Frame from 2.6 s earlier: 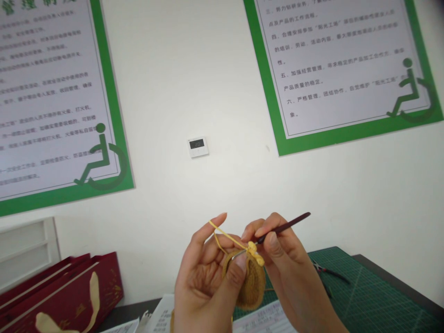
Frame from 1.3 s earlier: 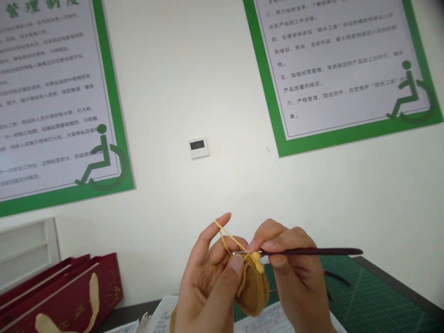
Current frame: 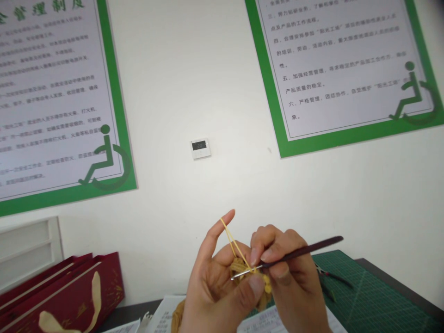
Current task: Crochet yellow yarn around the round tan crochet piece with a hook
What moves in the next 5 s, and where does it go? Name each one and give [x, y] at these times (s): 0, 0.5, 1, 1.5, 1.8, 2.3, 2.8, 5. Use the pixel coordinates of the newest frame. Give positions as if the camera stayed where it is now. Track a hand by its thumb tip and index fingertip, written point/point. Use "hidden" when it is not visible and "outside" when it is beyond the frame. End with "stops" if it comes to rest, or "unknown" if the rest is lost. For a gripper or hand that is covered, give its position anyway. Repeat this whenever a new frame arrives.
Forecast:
maroon-handled crochet hook: [291, 255] [287, 242] [301, 243] [275, 237] [276, 238] [287, 240] [297, 234] [268, 273]
round tan crochet piece with yellow yarn: [253, 282] [254, 287] [255, 293] [254, 287] [245, 277] [254, 277] [255, 270] hidden
left hand: [263, 270]/[231, 212] [268, 278]/[236, 213] [264, 285]/[240, 214] [268, 280]/[244, 221] [259, 258]/[229, 216] [253, 259]/[226, 217] [252, 260]/[221, 219] unknown
right hand: [278, 265]/[268, 265] [294, 241]/[281, 253] [301, 247]/[287, 257] [272, 224]/[272, 253] [259, 239]/[260, 248] [271, 244]/[267, 247] [293, 237]/[281, 242] [274, 268]/[261, 282]

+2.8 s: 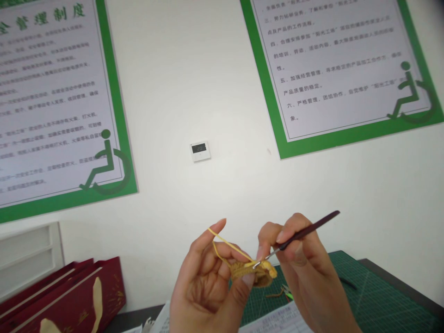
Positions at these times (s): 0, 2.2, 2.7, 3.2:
maroon-handled crochet hook: [297, 237] [268, 278] [268, 283] [271, 281]
round tan crochet piece with yellow yarn: [255, 275] hidden hidden [259, 286]
right hand: [293, 240]/[281, 245] [274, 272]/[261, 286] [273, 275]/[268, 318] [280, 278]/[267, 302]

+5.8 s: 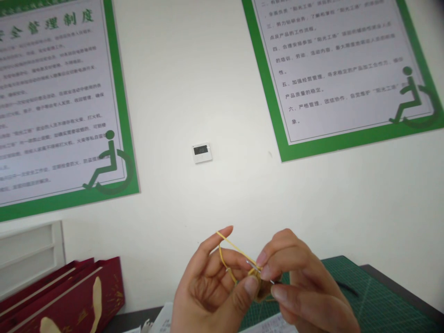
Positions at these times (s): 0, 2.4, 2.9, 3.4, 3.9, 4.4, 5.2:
maroon-handled crochet hook: [272, 282] [259, 255] [260, 263] [255, 256] [294, 288] [298, 290] [277, 239]
round tan crochet piece with yellow yarn: [261, 285] hidden hidden [256, 295] [264, 291] [263, 284] [260, 289]
right hand: [283, 283]/[268, 285] [270, 269]/[260, 266] [270, 268]/[263, 274] [264, 270]/[254, 288] [280, 276]/[275, 279] [287, 278]/[281, 279] [274, 231]/[277, 256]

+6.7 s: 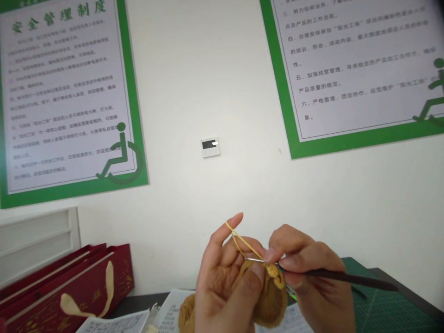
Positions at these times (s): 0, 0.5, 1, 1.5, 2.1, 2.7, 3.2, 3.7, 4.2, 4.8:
maroon-handled crochet hook: [316, 273] [334, 298] [334, 303] [336, 289] [304, 249] [306, 244] [288, 245] [311, 248] [320, 245] [318, 251]
round tan crochet piece with yellow yarn: [268, 296] [267, 300] [267, 297] [277, 303] [278, 310] [281, 312] [275, 307] [276, 289] [275, 279] [273, 278]
left hand: [261, 257]/[239, 219] [265, 261]/[241, 220] [267, 261]/[244, 217] [283, 277]/[244, 214] [284, 291]/[247, 211] [290, 306]/[258, 214] [286, 285]/[257, 220] [282, 269]/[246, 217] [284, 267]/[242, 217] [273, 254]/[238, 214]
right hand: [288, 278]/[285, 274] [288, 283]/[292, 295] [290, 280]/[289, 295] [293, 281]/[295, 291] [314, 256]/[299, 262] [308, 240]/[298, 255] [287, 232]/[285, 254] [300, 257]/[291, 258] [306, 253]/[297, 256] [290, 254]/[288, 254]

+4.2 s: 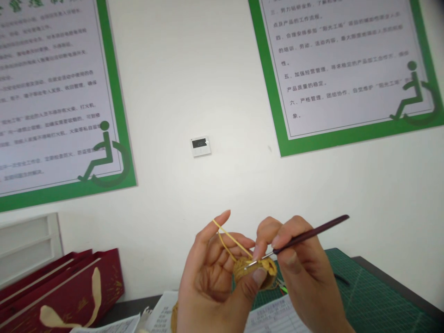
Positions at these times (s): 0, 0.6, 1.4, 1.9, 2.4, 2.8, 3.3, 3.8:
maroon-handled crochet hook: [298, 240] [297, 245] [314, 280] [292, 277] [280, 272] [316, 251] [281, 240] [278, 277]
round tan crochet piece with yellow yarn: [257, 275] [255, 274] [258, 280] [266, 292] [261, 290] [266, 300] [265, 298] hidden
left hand: [265, 262]/[227, 215] [255, 250]/[223, 213] [256, 250]/[222, 214] [266, 263]/[242, 219] [264, 260]/[231, 217] [265, 274]/[239, 213] [262, 273]/[235, 217] unknown
right hand: [286, 248]/[277, 251] [272, 250]/[270, 249] [271, 263]/[271, 260] [292, 282]/[299, 286] [279, 273]/[271, 263] [309, 259]/[297, 260] [276, 226]/[278, 258] [282, 281]/[285, 287]

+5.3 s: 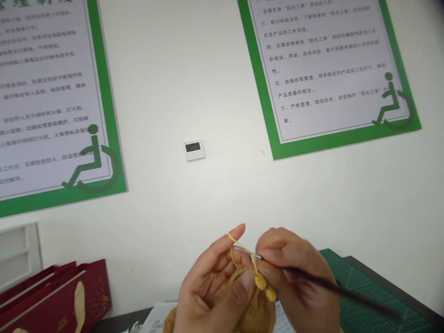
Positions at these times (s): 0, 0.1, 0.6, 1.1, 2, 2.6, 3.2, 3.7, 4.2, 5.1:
maroon-handled crochet hook: [312, 280] [272, 268] [285, 238] [328, 271] [321, 244] [278, 266] [294, 246] [319, 240] [295, 242] [299, 241]
round tan crochet piece with yellow yarn: [257, 305] [258, 306] [252, 308] [251, 313] [245, 319] [267, 318] [255, 310] [245, 320] [260, 309] [261, 308]
left hand: [258, 273]/[241, 228] [263, 275]/[246, 231] [258, 278]/[247, 235] [256, 301]/[261, 242] [251, 307]/[260, 248] [271, 295]/[260, 237] [261, 279]/[247, 228] [248, 309]/[264, 246] [267, 281]/[252, 230] [256, 259]/[240, 234]
right hand: [263, 266]/[266, 269] [265, 274]/[264, 280] [278, 235]/[279, 253] [300, 274]/[294, 270] [313, 245]/[301, 257] [277, 279]/[274, 279] [271, 244]/[276, 250] [313, 236]/[301, 253] [275, 254]/[272, 251] [275, 247]/[271, 246]

